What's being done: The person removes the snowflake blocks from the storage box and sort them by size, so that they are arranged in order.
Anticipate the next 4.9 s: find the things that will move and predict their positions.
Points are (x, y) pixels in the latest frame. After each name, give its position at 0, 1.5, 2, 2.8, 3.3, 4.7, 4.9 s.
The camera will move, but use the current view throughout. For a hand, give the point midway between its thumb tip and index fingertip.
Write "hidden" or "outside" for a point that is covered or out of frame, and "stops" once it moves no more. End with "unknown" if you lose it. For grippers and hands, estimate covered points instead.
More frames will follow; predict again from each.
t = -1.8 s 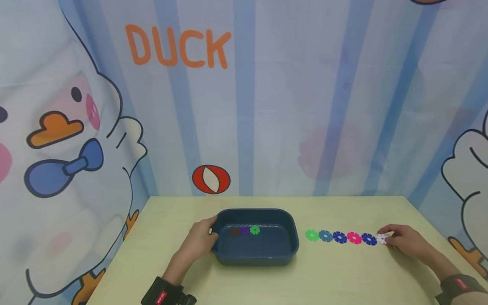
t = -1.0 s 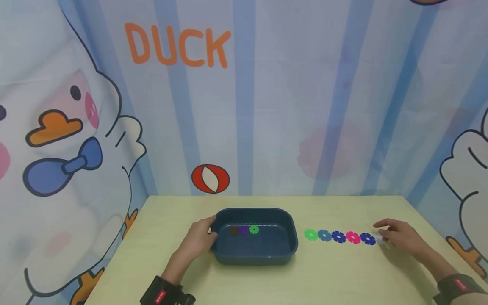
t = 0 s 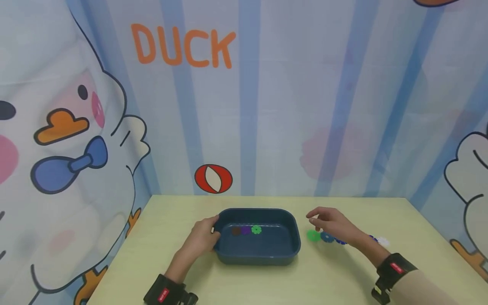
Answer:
green snowflake block: (256, 230) (256, 230) (258, 232) (278, 213) (316, 217) (390, 233) (395, 237)
right hand: (302, 213) (256, 222) (258, 227) (272, 208) (309, 210) (379, 224) (383, 227)

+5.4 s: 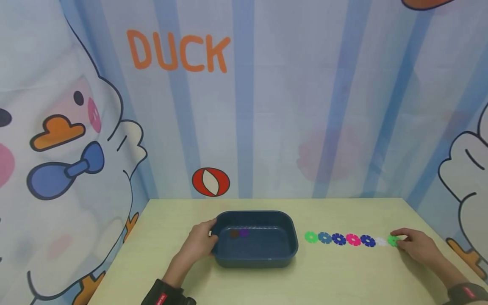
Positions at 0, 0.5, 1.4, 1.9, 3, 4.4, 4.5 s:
purple snowflake block: (244, 232) (244, 232) (244, 232) (244, 232) (244, 232) (252, 225) (255, 221)
right hand: (382, 231) (375, 223) (308, 210) (288, 212) (249, 218) (250, 218) (253, 216)

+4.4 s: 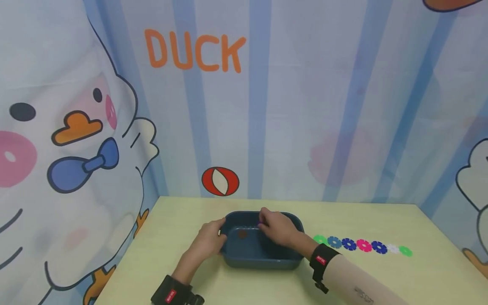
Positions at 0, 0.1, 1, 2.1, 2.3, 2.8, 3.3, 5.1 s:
purple snowflake block: (261, 225) (264, 222) (293, 220) (336, 226) (344, 226) (365, 228) (387, 233) (418, 252)
right hand: (259, 219) (261, 217) (288, 213) (327, 220) (333, 220) (354, 221) (377, 225) unknown

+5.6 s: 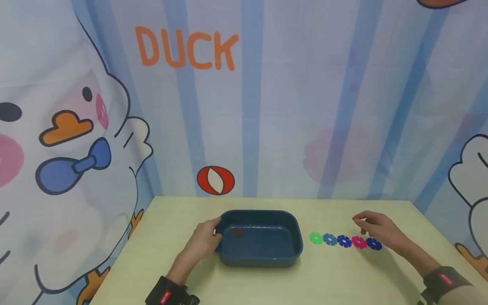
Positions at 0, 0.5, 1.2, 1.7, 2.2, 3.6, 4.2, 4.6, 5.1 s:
brown snowflake block: (239, 233) (239, 233) (239, 233) (239, 233) (239, 233) (249, 222) (275, 218) (295, 220) (320, 222)
right hand: (345, 215) (310, 216) (273, 216) (255, 218) (239, 226) (248, 219) (272, 214) (290, 214) (313, 216)

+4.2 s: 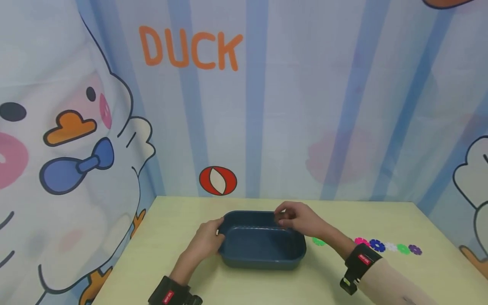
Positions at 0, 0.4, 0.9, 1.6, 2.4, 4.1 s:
brown snowflake block: (278, 219) (297, 221) (323, 223) (363, 228) (406, 236) (425, 249)
right hand: (274, 214) (293, 215) (316, 217) (352, 221) (395, 226) (410, 235)

